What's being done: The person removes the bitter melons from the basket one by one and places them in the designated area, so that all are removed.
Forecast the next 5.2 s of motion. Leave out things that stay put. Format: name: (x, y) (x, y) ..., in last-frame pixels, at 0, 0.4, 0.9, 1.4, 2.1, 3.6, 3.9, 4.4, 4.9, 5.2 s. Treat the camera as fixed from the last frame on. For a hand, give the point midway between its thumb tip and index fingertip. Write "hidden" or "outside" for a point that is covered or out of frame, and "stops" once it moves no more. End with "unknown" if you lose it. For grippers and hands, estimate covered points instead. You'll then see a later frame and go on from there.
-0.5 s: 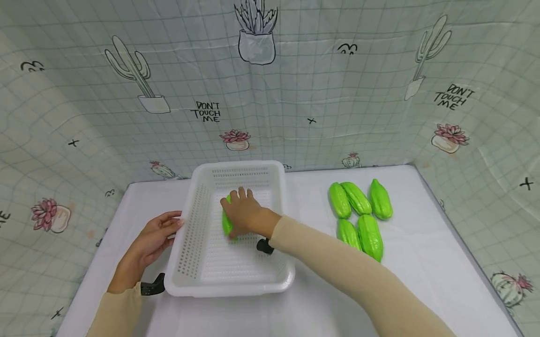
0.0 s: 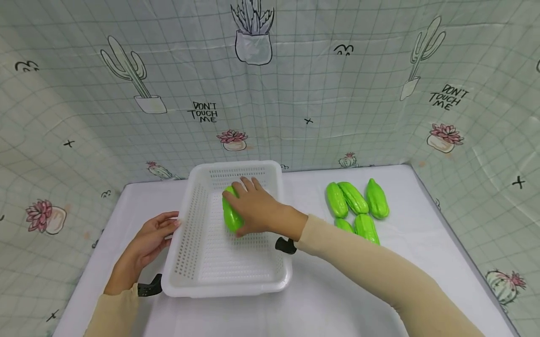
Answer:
green bitter melon: (233, 210) (252, 207) (280, 205) (312, 209) (348, 217) (389, 225) (391, 227) (393, 231) (391, 236) (391, 237)
right hand: (233, 215) (251, 212) (280, 212) (311, 213) (347, 217) (386, 227) (388, 230) (390, 235) (387, 239) (387, 241)

